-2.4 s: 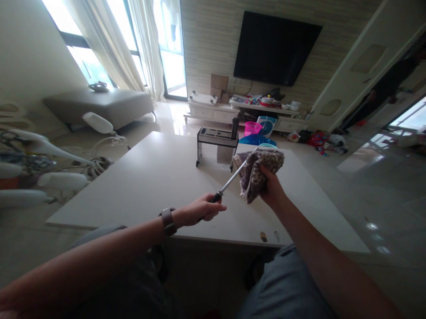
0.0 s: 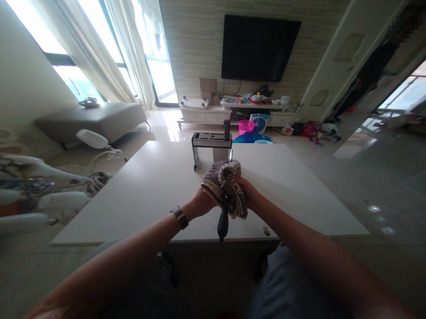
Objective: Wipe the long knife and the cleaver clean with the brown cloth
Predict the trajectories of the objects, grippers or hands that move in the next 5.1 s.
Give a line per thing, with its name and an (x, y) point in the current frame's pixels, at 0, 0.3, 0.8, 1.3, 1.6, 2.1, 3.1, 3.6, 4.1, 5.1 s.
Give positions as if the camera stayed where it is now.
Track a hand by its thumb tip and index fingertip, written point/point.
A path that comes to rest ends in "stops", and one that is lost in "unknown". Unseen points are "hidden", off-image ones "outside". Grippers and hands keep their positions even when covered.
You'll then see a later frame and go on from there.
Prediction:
folded brown cloth: (223, 184) (217, 187) (210, 179) (202, 170) (208, 174) (198, 172) (185, 163) (201, 172) (171, 154) (200, 171)
black-handled sharpening steel: (225, 204) (218, 202) (222, 200) (210, 172) (212, 173) (207, 176) (209, 170) (211, 178) (206, 181) (210, 177)
left hand: (216, 179)/(223, 178) (218, 179)/(229, 179) (213, 176)/(218, 176) (205, 177)/(208, 172) (210, 180)/(212, 175) (205, 173)/(203, 165) (181, 167)/(186, 159) (206, 175)/(206, 166) (174, 155)/(175, 151) (205, 173)/(204, 164)
right hand: (227, 179)/(223, 180) (220, 179)/(225, 175) (226, 176)/(232, 181) (222, 185)/(226, 190) (223, 189)/(222, 188) (220, 190)/(220, 190) (221, 186)/(224, 194) (218, 193)/(216, 196) (217, 193)/(221, 200) (221, 192)/(220, 189)

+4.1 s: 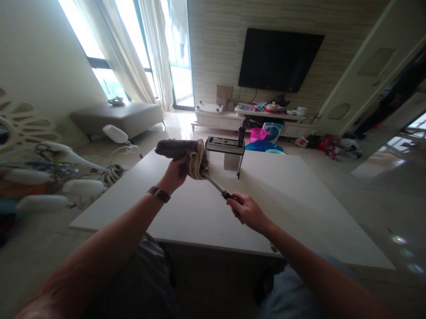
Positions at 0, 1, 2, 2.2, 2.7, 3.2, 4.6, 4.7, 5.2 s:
folded brown cloth: (186, 155) (212, 175) (195, 164) (220, 180) (197, 161) (188, 159) (206, 170) (220, 179) (202, 165)
black-handled sharpening steel: (217, 186) (221, 182) (223, 177) (224, 189) (218, 185) (224, 177) (227, 181) (230, 194) (219, 186)
left hand: (189, 156)/(190, 152) (217, 177)/(217, 169) (196, 170)/(200, 163) (219, 185)/(222, 176) (199, 161)/(201, 158) (189, 161)/(192, 156) (204, 174)/(210, 169) (218, 183)/(222, 175) (204, 165)/(205, 161)
right hand: (227, 199)/(230, 207) (230, 199)/(230, 196) (233, 193)/(233, 201) (229, 195)/(231, 203) (227, 195)/(227, 206) (235, 194)/(236, 199) (234, 193)/(232, 200) (231, 196)/(232, 203) (226, 197)/(226, 204)

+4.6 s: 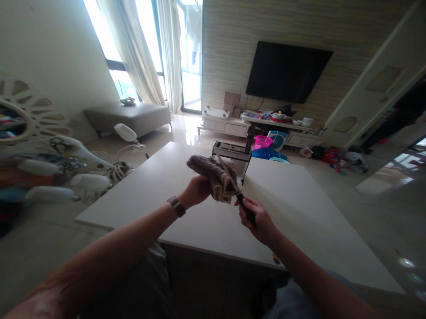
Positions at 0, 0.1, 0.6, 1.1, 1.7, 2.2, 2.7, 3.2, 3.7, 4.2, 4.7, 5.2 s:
folded brown cloth: (214, 175) (227, 185) (210, 169) (192, 162) (220, 178) (186, 155) (209, 172) (230, 187) (210, 169) (202, 164) (193, 159) (213, 174)
black-handled sharpening steel: (235, 187) (237, 200) (226, 192) (227, 186) (229, 189) (224, 191) (234, 184) (232, 197) (226, 192) (224, 190) (224, 189) (234, 187)
left hand: (212, 178)/(218, 174) (225, 189)/(229, 181) (212, 169)/(213, 166) (194, 162)/(195, 158) (222, 178)/(220, 174) (189, 155)/(188, 151) (204, 173)/(210, 169) (230, 191)/(232, 182) (211, 169)/(212, 166) (204, 164)/(203, 161) (195, 159)/(195, 155) (213, 176)/(218, 173)
right hand: (241, 200)/(238, 206) (238, 202)/(238, 209) (233, 203)/(232, 210) (238, 204)/(240, 207) (234, 202)/(235, 202) (237, 203)/(236, 213) (239, 201)/(239, 205) (233, 206)/(237, 213) (232, 206)/(230, 213) (234, 205)/(237, 211) (238, 204)/(240, 213) (240, 199)/(240, 208)

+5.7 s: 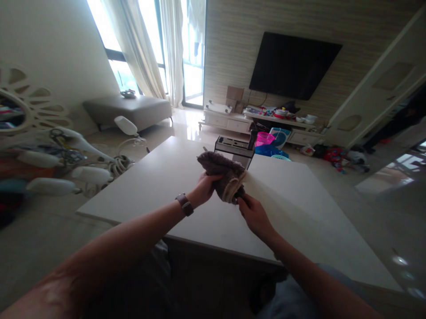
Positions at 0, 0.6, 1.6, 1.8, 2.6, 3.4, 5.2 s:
folded brown cloth: (224, 174) (192, 155) (214, 165) (210, 162) (219, 173) (213, 164) (190, 152)
left hand: (226, 175)/(225, 169) (189, 154)/(191, 151) (217, 166)/(216, 163) (211, 162)/(211, 159) (218, 176)/(224, 170) (215, 165)/(214, 162) (190, 150)/(191, 148)

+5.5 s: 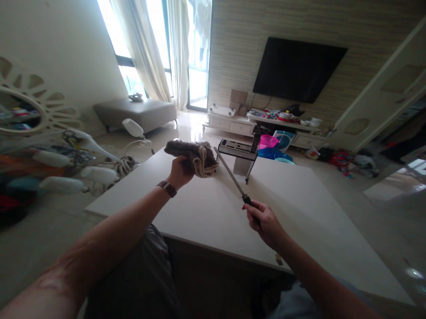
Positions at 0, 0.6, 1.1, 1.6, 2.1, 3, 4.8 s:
folded brown cloth: (194, 157) (233, 186) (221, 171) (192, 153) (226, 177) (204, 158) (192, 154)
black-handled sharpening steel: (236, 183) (236, 198) (232, 192) (228, 187) (239, 190) (226, 191) (228, 184)
left hand: (191, 157)/(194, 152) (233, 190)/(236, 181) (221, 172)/(221, 167) (193, 154)/(194, 150) (223, 181)/(229, 176) (205, 158)/(206, 155) (192, 154)/(193, 150)
right hand: (244, 205)/(244, 209) (238, 204)/(240, 214) (234, 204)/(238, 208) (238, 205)/(239, 211) (245, 200)/(240, 207) (236, 204)/(231, 215) (239, 206)/(241, 210)

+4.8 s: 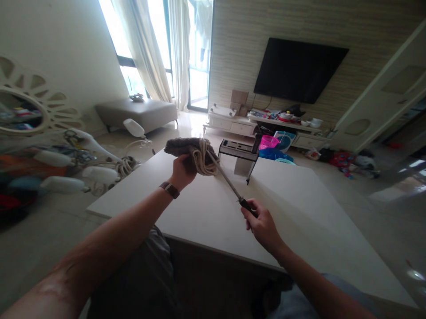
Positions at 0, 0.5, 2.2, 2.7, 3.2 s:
folded brown cloth: (194, 154) (238, 188) (195, 170) (199, 174) (204, 178)
black-handled sharpening steel: (230, 184) (240, 193) (277, 200) (275, 202) (272, 195)
left hand: (193, 154)/(194, 150) (239, 194)/(241, 182) (191, 159)/(198, 156) unknown
right hand: (241, 207)/(243, 211) (244, 210)/(243, 202) (279, 211)/(282, 215) (276, 214)/(277, 216) (257, 197)/(260, 199)

